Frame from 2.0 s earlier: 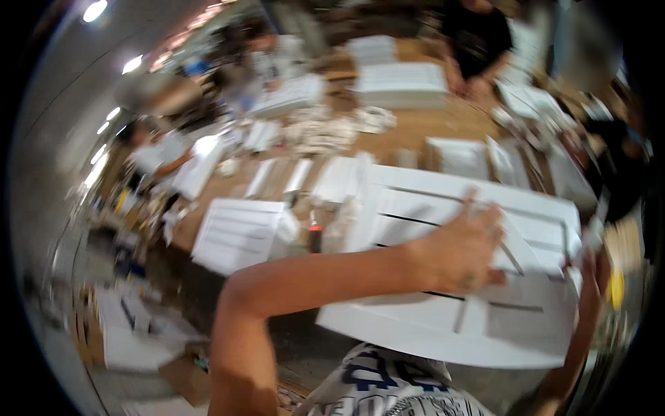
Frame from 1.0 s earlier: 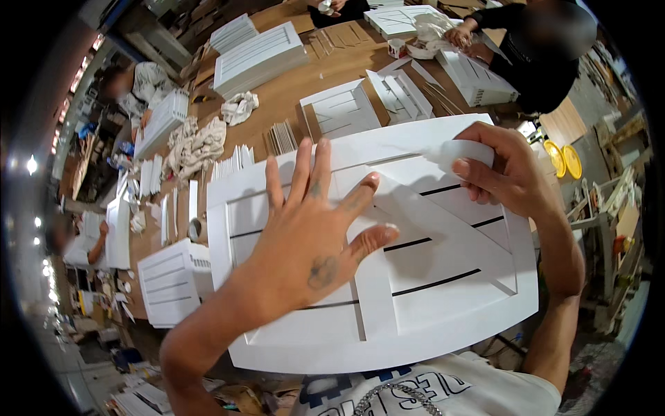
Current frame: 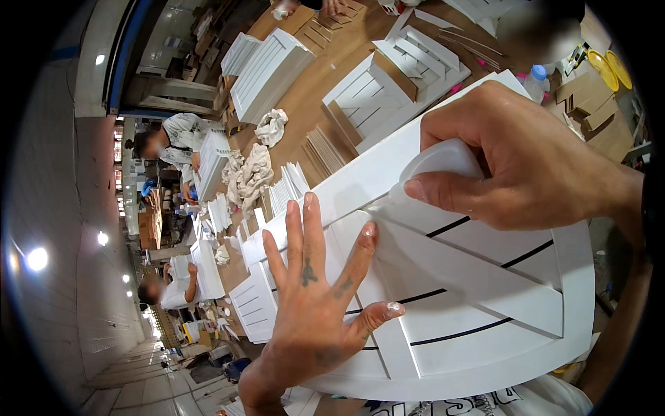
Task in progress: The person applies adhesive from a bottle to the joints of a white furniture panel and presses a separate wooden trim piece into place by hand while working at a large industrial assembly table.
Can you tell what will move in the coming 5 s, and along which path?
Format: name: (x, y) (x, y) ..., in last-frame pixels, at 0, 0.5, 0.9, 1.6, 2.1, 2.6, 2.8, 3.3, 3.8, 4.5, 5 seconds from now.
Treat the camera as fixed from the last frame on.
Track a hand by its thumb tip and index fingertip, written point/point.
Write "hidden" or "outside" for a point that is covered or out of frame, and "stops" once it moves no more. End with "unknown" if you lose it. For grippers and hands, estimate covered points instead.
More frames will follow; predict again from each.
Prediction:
white plastic glue bottle: (439, 170) (434, 164) (440, 167) (439, 161) (449, 159) (533, 92) (539, 74) (542, 61) (551, 68) (530, 103) (530, 105)
right hand: (426, 178)/(447, 157) (419, 172)/(443, 158) (424, 176)/(434, 150) (421, 177)/(445, 166) (433, 176)/(457, 161) (544, 100)/(515, 95) (547, 89)/(529, 62) (549, 81)/(526, 46) (561, 101)/(537, 45) (534, 128)/(507, 89) (536, 125)/(511, 94)

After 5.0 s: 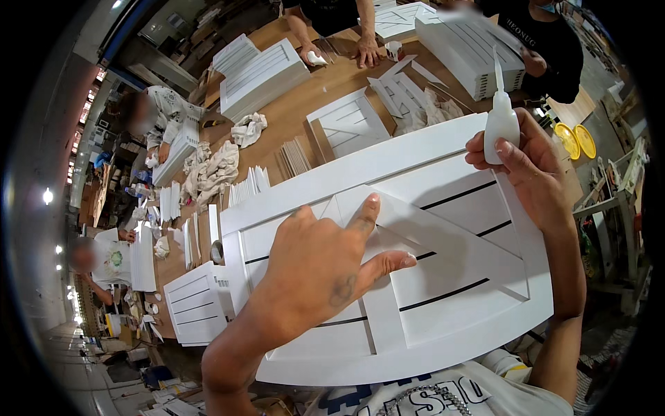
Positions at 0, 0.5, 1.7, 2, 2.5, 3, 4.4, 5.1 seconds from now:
white plastic glue bottle: (501, 129) (502, 130) (498, 126) (490, 141) (490, 147) (481, 149) stops
right hand: (504, 138)/(489, 123) (504, 140)/(489, 121) (503, 141)/(480, 121) (493, 160)/(476, 132) (491, 168)/(481, 140) (481, 169)/(473, 143) (485, 181)/(477, 137) (483, 178)/(475, 136)

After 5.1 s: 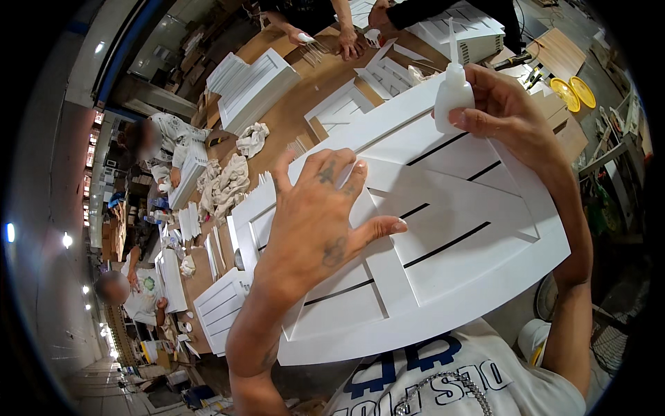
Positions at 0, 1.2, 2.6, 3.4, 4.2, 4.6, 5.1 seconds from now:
white plastic glue bottle: (453, 99) (454, 100) (463, 103) (484, 102) (486, 107) (483, 106) (475, 108)
left hand: (400, 232)/(359, 171) (393, 236)/(358, 171) (394, 255)/(364, 175) (416, 236)/(369, 173) (414, 239)/(364, 180) (412, 237)/(363, 183) (405, 251)/(363, 188)
right hand: (454, 122)/(443, 89) (452, 124)/(443, 99) (459, 126)/(458, 101) (481, 119)/(480, 93) (477, 121)/(478, 95) (476, 120)/(475, 100) (474, 127)/(469, 99)

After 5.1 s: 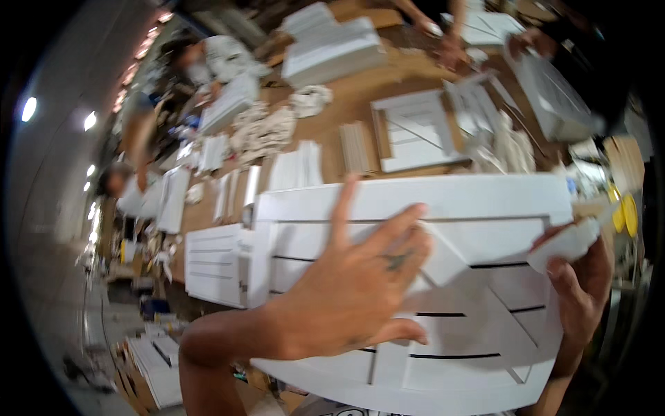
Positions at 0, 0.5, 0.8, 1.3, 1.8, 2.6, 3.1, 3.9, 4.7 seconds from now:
white plastic glue bottle: (565, 244) (574, 253) (575, 256) (581, 257) (577, 264) (577, 266) (576, 261) (576, 248) (568, 222)
left hand: (420, 340)/(416, 255) (415, 355)/(420, 255) (415, 357)/(417, 256) (415, 374)/(412, 275) (388, 342)/(418, 258) (395, 342)/(420, 256) (386, 341)/(413, 257) (417, 357)/(418, 255) (396, 289)/(406, 204)
right hand: (554, 268)/(565, 225) (559, 269)/(572, 232) (557, 275)/(573, 238) (561, 260)/(574, 245) (555, 275)/(575, 248) (555, 278)/(573, 247) (560, 274)/(573, 236) (562, 262)/(572, 225) (566, 236)/(560, 206)

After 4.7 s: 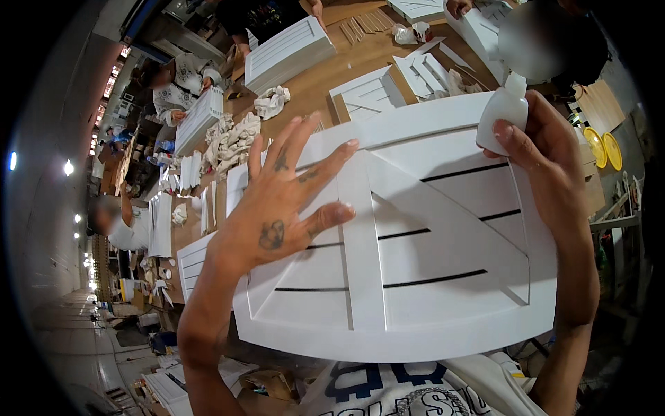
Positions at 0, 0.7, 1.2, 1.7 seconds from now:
white plastic glue bottle: (503, 116) (509, 105) (314, 375) (306, 279)
left hand: (355, 223)/(350, 150) (244, 258)/(222, 206) (244, 329)/(256, 322) (261, 330)/(267, 330)
right hand: (500, 124)/(494, 110) (516, 108)/(504, 85) (302, 379)/(320, 350) (303, 287)/(310, 282)

